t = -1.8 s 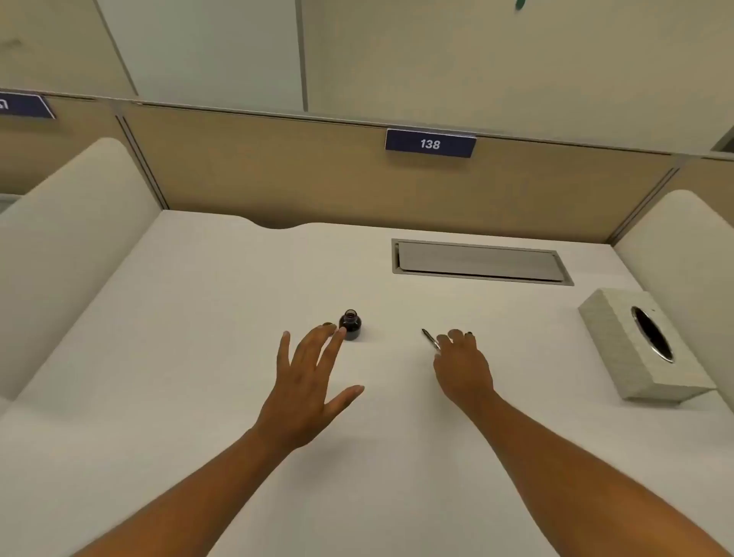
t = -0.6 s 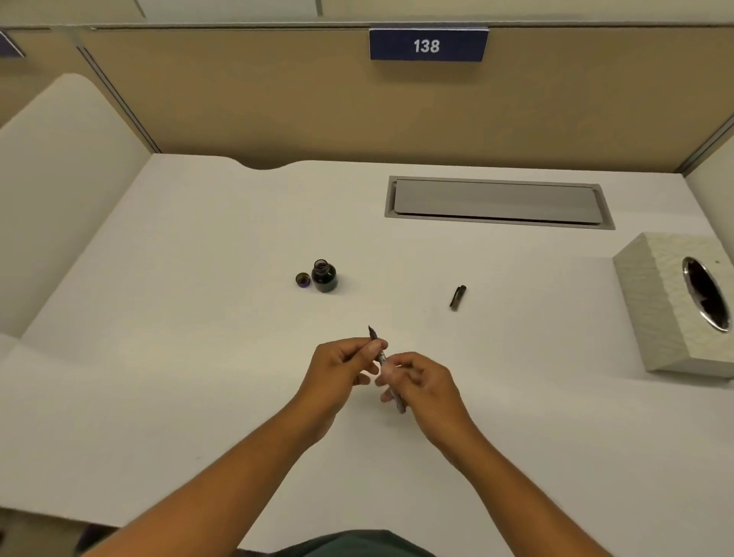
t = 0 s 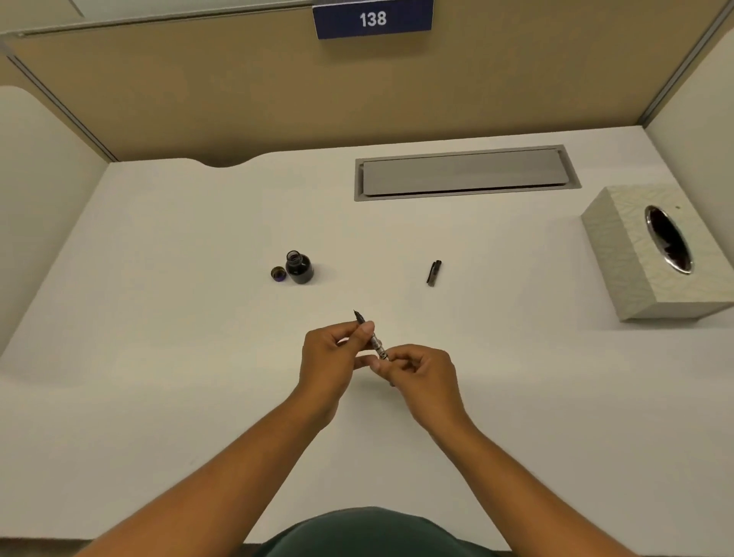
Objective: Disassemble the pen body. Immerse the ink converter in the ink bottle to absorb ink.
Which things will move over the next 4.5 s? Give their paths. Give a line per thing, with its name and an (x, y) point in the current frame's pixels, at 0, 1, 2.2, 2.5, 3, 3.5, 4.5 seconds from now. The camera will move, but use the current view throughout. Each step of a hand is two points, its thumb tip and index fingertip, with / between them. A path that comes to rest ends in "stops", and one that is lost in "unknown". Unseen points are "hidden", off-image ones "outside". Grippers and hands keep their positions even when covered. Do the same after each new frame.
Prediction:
black pen nib section with red-tipped ink converter: (366, 327) (350, 320) (351, 328) (349, 327) (344, 328) (314, 322) (329, 325)
patterned silver pen barrel: (383, 355) (372, 350) (368, 361) (366, 361) (363, 367) (373, 368) (384, 369)
left hand: (370, 325)/(377, 339) (353, 319)/(361, 327) (351, 327)/(358, 329) (349, 326)/(356, 328) (344, 327)/(351, 329) (300, 305)/(307, 310) (317, 324)/(320, 324)
right hand: (371, 358)/(378, 365) (381, 361)/(380, 355) (365, 368)/(364, 356) (366, 366)/(370, 357) (359, 364)/(366, 360) (371, 375)/(370, 366) (363, 331)/(359, 326)

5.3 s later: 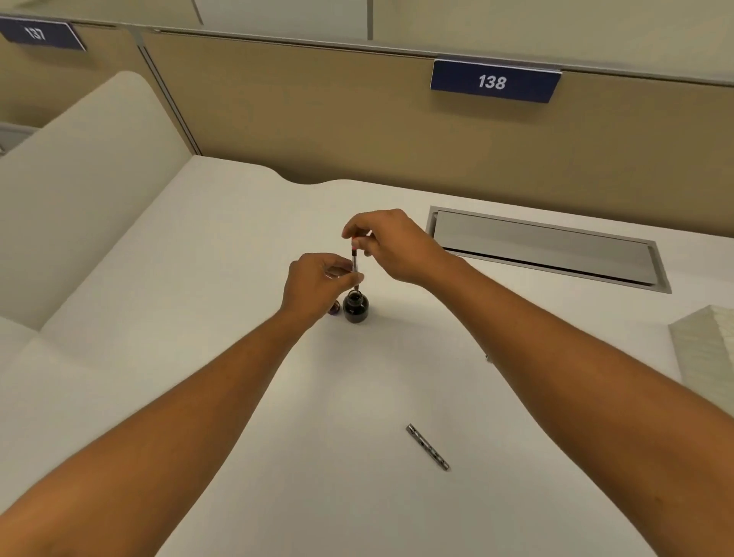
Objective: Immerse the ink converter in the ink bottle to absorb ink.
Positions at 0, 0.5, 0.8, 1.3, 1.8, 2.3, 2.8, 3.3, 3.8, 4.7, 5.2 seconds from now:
left hand: (360, 275)/(355, 269) (352, 276)/(351, 272) (354, 283)/(350, 277) (357, 283)/(352, 281) stops
right hand: (361, 237)/(349, 237) (354, 240)/(344, 241) (351, 249)/(343, 250) (351, 255)/(353, 259) (345, 257)/(357, 265) (352, 254)/(357, 255) (348, 255)/(369, 265) (342, 256)/(367, 259) (346, 254)/(371, 257) (346, 259)/(368, 258) (345, 257)/(365, 260)

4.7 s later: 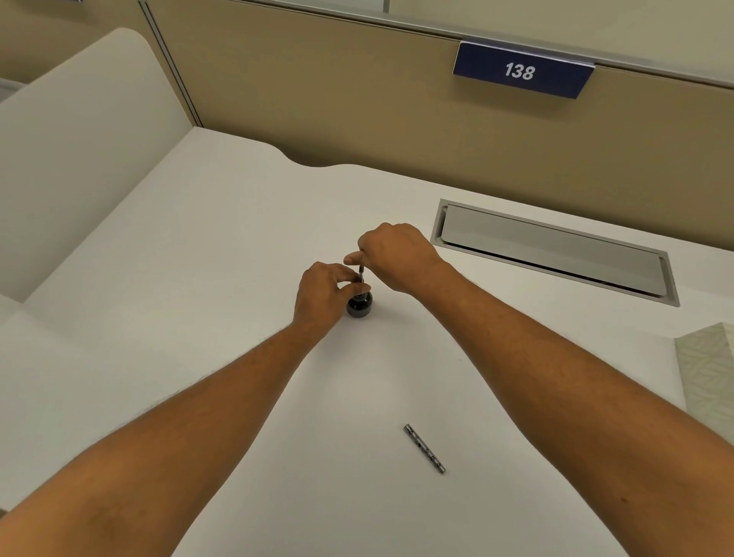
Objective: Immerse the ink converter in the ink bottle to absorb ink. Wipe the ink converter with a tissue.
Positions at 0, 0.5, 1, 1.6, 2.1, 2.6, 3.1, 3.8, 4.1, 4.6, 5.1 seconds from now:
black pen nib section with red-tipped ink converter: (361, 276) (360, 275) (360, 276) (361, 275) (361, 275) (362, 275) (360, 275) (345, 267) (430, 298) (591, 350) (591, 355)
left hand: (363, 284)/(359, 283) (362, 285)/(359, 282) (362, 284)/(358, 280) (364, 285)/(358, 282) (364, 284)/(359, 281) (363, 284)/(359, 280) (365, 283)/(359, 281) (360, 268)/(358, 270) (444, 299)/(439, 300) (612, 355)/(600, 355) (610, 358)/(601, 362)
right hand: (355, 256)/(377, 257) (354, 254)/(374, 258) (359, 257)/(367, 258) (360, 256)/(373, 258) (358, 257)/(375, 258) (355, 250)/(377, 255) (353, 240)/(384, 256) (455, 348)/(448, 359) (545, 393)/(535, 402) outside outside

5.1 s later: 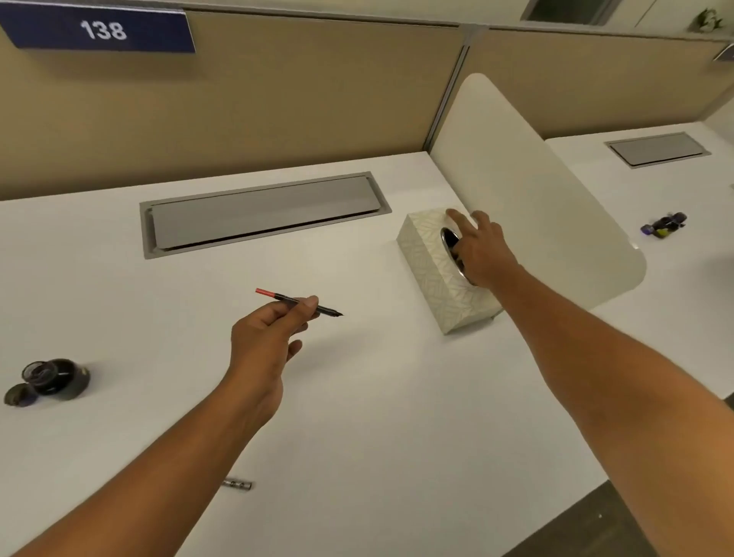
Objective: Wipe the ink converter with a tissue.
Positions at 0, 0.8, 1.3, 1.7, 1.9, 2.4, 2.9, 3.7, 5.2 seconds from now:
black pen nib section with red-tipped ink converter: (299, 303) (293, 299) (287, 295) (288, 295) (285, 302) (239, 356) (188, 397) outside outside
white tissue: hidden hidden (466, 249) (447, 237) (388, 292) (302, 384) (248, 463) (84, 475) outside
left hand: (312, 298)/(312, 304) (306, 294)/(305, 299) (300, 290)/(300, 297) (301, 289)/(303, 294) (297, 298)/(301, 303) (253, 353)/(260, 355) (218, 404)/(223, 392) outside outside
right hand: (469, 260)/(469, 259) (467, 252)/(465, 254) (469, 237)/(479, 245) (469, 235)/(481, 239) (417, 289)/(437, 281) (335, 358)/(300, 348) (247, 424)/(238, 408) (89, 438)/(102, 413) outside

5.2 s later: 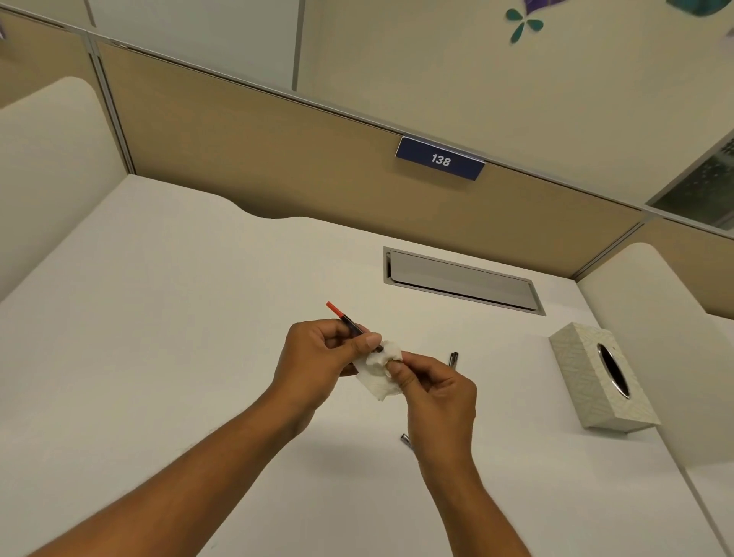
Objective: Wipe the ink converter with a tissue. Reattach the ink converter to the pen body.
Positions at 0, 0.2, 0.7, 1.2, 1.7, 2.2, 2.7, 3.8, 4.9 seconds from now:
black pen nib section with red-tipped ink converter: (356, 328) (361, 330) (370, 334) (386, 347) (405, 369) (429, 406) (459, 407) (450, 397) (378, 364)
patterned silver pen barrel: (407, 441) (407, 441) (407, 441) (407, 441) (407, 441) (437, 404) (468, 367) (457, 410) (387, 390)
white tissue: (380, 370) (386, 368) (379, 367) (378, 383) (394, 400) (416, 409) hidden (446, 426) (370, 395)
left hand: (371, 336)/(371, 336) (370, 340)/(374, 334) (378, 335)/(385, 336) (394, 348)/(398, 349) (412, 371)/(417, 367) (439, 410)/(422, 398) (466, 412)/(455, 411) (459, 391)/(448, 395) (382, 361)/(380, 363)
right hand: (392, 364)/(393, 352) (397, 360)/(389, 353) (392, 366)/(396, 360) (396, 371)/(394, 360) (439, 433)/(439, 424) (452, 416)/(454, 417) (489, 376)/(490, 370) (485, 426)/(491, 422) (412, 407)/(408, 406)

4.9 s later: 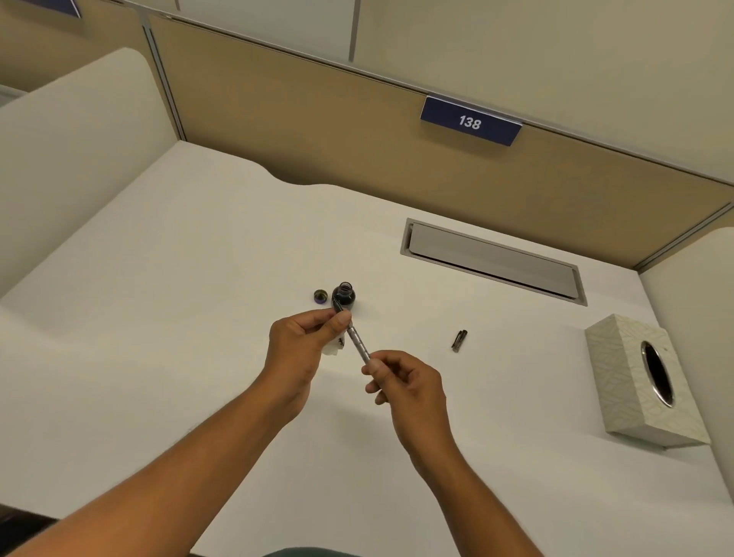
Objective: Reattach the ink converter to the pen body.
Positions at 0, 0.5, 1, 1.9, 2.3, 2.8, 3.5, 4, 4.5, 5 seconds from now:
black pen nib section with red-tipped ink converter: (345, 317) (334, 304) stops
patterned silver pen barrel: (362, 349) (353, 338) stops
white tissue: (333, 346) (320, 331) (321, 331) (319, 332) (317, 332) (315, 334) (316, 336) stops
left hand: (348, 314)/(349, 317) (337, 299)/(339, 303) (338, 301)/(339, 302) (337, 303)/(337, 303) (336, 301)/(336, 302) (334, 301)/(335, 301) (333, 304)/(334, 305) stops
right hand: (373, 363)/(369, 361) (354, 357)/(358, 351) (351, 356)/(357, 343) (354, 357)/(356, 344) (352, 355)/(356, 346) (362, 352)/(349, 357) (357, 351)/(341, 364) (360, 352)/(344, 364) (364, 352)/(349, 361) (360, 353)/(350, 357)

